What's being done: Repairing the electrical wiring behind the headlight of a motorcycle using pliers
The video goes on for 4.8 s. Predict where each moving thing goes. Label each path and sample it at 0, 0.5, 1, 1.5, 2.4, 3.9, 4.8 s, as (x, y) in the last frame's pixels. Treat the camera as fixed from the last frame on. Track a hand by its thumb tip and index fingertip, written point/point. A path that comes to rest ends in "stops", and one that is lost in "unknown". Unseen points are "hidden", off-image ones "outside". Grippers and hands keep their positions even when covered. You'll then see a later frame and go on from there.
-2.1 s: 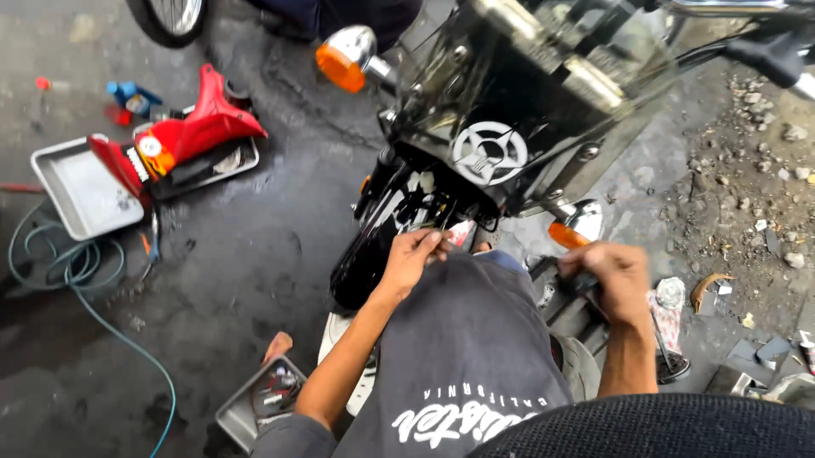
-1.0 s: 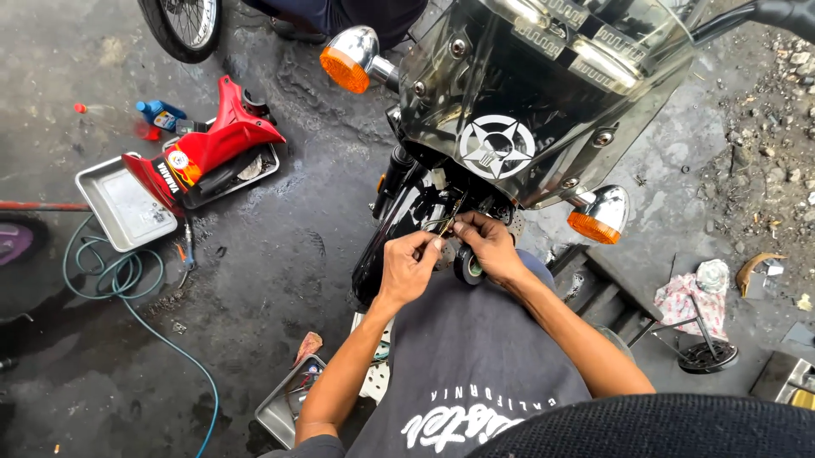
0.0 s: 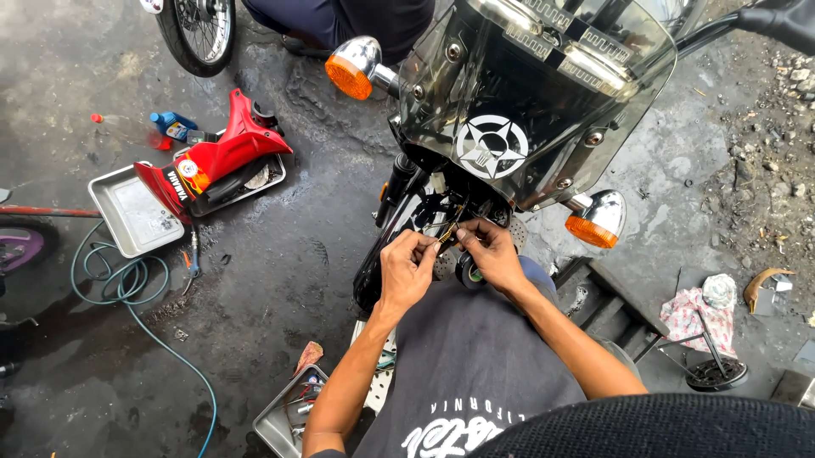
black electrical tape roll with green core: (471, 272) (480, 282) (480, 275) hidden hidden (444, 243) (444, 234)
bunch of headlight wires with connectors: (450, 230) (453, 237) (451, 237) (438, 233) (420, 209) (441, 197) (453, 195)
left hand: (435, 243)/(438, 241) (437, 246)/(435, 249) (438, 244)/(437, 244) (425, 233)/(426, 232) (411, 200)/(418, 220) (442, 182)/(431, 169) (447, 179)/(451, 171)
right hand: (460, 231)/(456, 230) (469, 244)/(468, 229) (467, 243)/(463, 222) (442, 226)/(435, 220) (428, 213)/(423, 208) (456, 219)/(453, 215) (467, 203)/(465, 203)

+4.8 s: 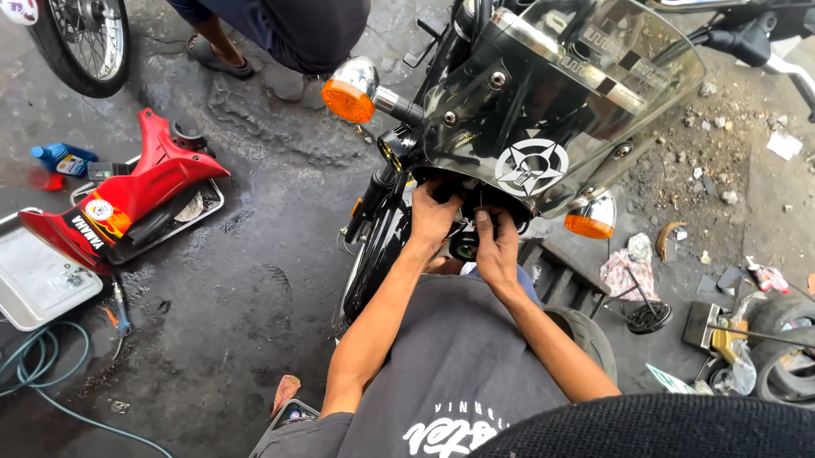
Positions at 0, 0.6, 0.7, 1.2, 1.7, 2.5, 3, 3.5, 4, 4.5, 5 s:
black electrical tape roll with green core: (465, 246) (468, 233) (467, 232) (465, 227) (465, 227) (465, 236) hidden hidden hidden hidden hidden
bunch of headlight wires with connectors: (471, 206) (475, 207) (471, 207) (465, 204) (466, 202) (452, 212) (453, 217) (450, 221) (457, 215) (458, 216) (461, 210)
left hand: (467, 192)/(469, 183) (467, 184)/(462, 180) (462, 185)/(462, 179) (465, 187)/(465, 178) (464, 187)/(460, 178) (448, 218)/(445, 181) (459, 220)/(450, 198) (443, 206)/(434, 190) (453, 207)/(454, 195) (454, 218)/(454, 200) (462, 196)/(456, 188)
right hand: (486, 212)/(480, 212) (496, 205)/(490, 197) (495, 200)/(487, 194) (482, 188)/(478, 192) (485, 191)/(477, 194) (481, 202)/(477, 193) (463, 219)/(449, 198) (467, 218)/(461, 204) (473, 206)/(472, 198) (473, 201)/(471, 194) (476, 205)/(478, 203)

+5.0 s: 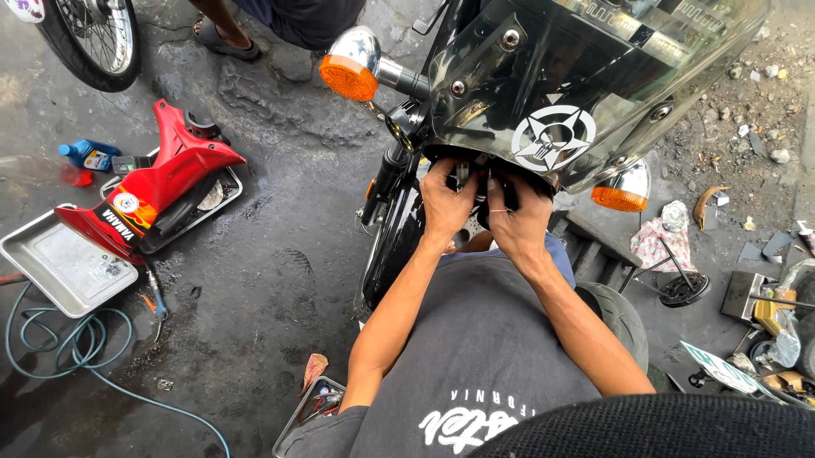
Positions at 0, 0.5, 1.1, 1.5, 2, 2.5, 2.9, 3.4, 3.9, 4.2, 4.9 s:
black electrical tape roll with green core: hidden (498, 224) (482, 218) hidden hidden hidden hidden hidden hidden hidden hidden
left hand: (477, 170)/(470, 162) (479, 164)/(483, 156) (485, 176)/(484, 166) (487, 171)/(488, 164) (489, 173)/(489, 163) (483, 169)/(487, 155) (487, 167)/(487, 152) (488, 164)/(489, 153) (467, 180)/(468, 166) (478, 187)/(481, 179) (466, 184)/(466, 183)
right hand: (492, 179)/(495, 177) (519, 205)/(517, 188) (485, 185)/(486, 186) (492, 186)/(494, 188) (492, 181)/(497, 187) (488, 182)/(494, 187) (491, 181)/(495, 188) (493, 179)/(498, 186) (495, 192)/(496, 192) (493, 196)/(492, 193) (505, 196)/(496, 200)

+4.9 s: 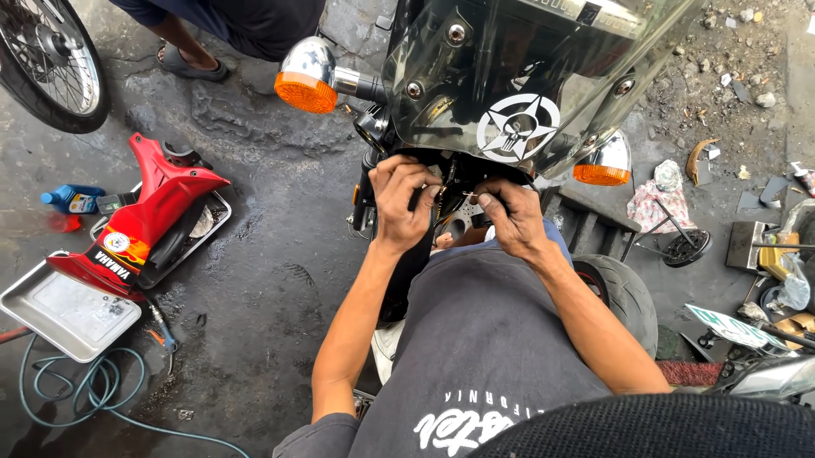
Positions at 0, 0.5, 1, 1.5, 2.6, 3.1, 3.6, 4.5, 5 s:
left hand: (440, 184)/(441, 183) (462, 194)/(461, 194) (456, 197)/(460, 192) (460, 197)/(463, 206) (453, 204)/(448, 214) (458, 215)/(457, 198) (436, 201)/(441, 208) (444, 171)/(443, 174) (467, 160)/(461, 175)
right hand: (483, 190)/(475, 195) (480, 194)/(475, 198) (478, 193)/(473, 195) (476, 193)/(470, 192) (472, 199)/(465, 196) (474, 194)/(467, 192) (471, 197)/(467, 196) (470, 195)/(469, 191) (481, 177)/(488, 176)

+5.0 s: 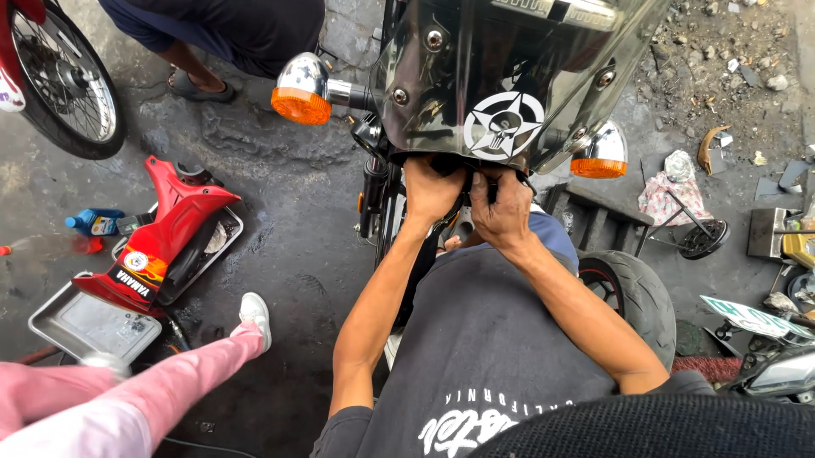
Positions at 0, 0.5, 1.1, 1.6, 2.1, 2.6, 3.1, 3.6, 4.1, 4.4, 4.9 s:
bunch of headlight wires with connectors: (466, 184) (464, 183) (465, 183) (464, 182) (464, 183) (462, 183) (462, 183) (461, 183) (456, 183) (476, 199) (487, 197)
left hand: (463, 159)/(458, 174) (465, 156)/(467, 159) (468, 158)/(469, 158) (467, 157)/(469, 162) (464, 157)/(464, 160) (462, 159)/(464, 160) (461, 158)/(463, 160) (460, 155)/(461, 158) (439, 171)/(439, 162) (465, 206)/(454, 189) (473, 217)/(475, 215)
right hand: (480, 175)/(486, 174) (476, 169)/(485, 178) (476, 168)/(483, 176) (478, 168)/(482, 174) (476, 168)/(481, 174) (473, 168)/(479, 174) (472, 167)/(477, 171) (473, 168)/(477, 172) (470, 183)/(475, 180) (475, 196)/(474, 192) (493, 222)/(494, 205)

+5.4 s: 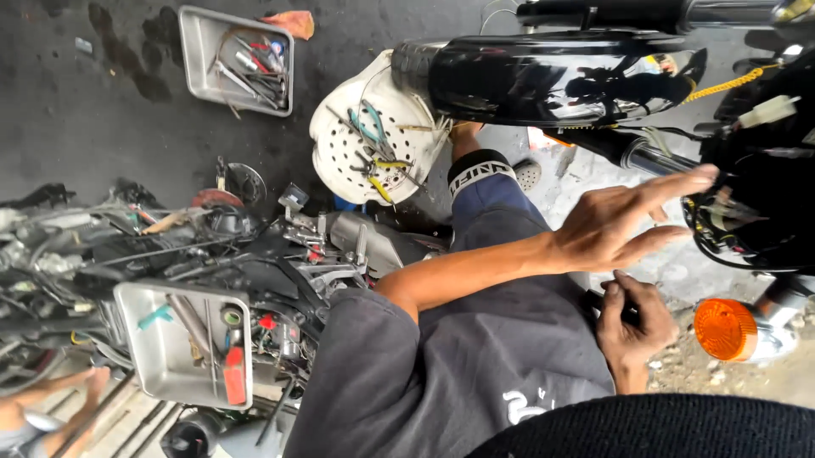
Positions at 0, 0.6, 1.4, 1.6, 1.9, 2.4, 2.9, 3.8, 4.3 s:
yellow-handled wire stripper pliers: (377, 174) (381, 169) (384, 184) (363, 196) (454, 195) (696, 346) (707, 314) (721, 306) (701, 294)
bunch of headlight wires with connectors: (722, 216) (722, 216) (722, 216) (722, 216) (722, 216) (722, 216) (712, 232) (723, 232) (719, 229)
left hand: (677, 234)/(690, 189) (397, 161)/(373, 185) (396, 173)/(382, 184) (390, 195)/(363, 193) (463, 235)/(454, 219) (724, 284)/(747, 262) (766, 283)/(777, 278) (792, 304)/(779, 291) (787, 294)/(779, 286)
right hand: (618, 286)/(617, 276) (574, 290)/(574, 278) (599, 271)/(597, 262) (592, 275)/(602, 245) (561, 312)/(632, 218) (642, 344)/(736, 308) (666, 319)/(733, 339) (694, 313)/(769, 331) (675, 306)/(736, 317)

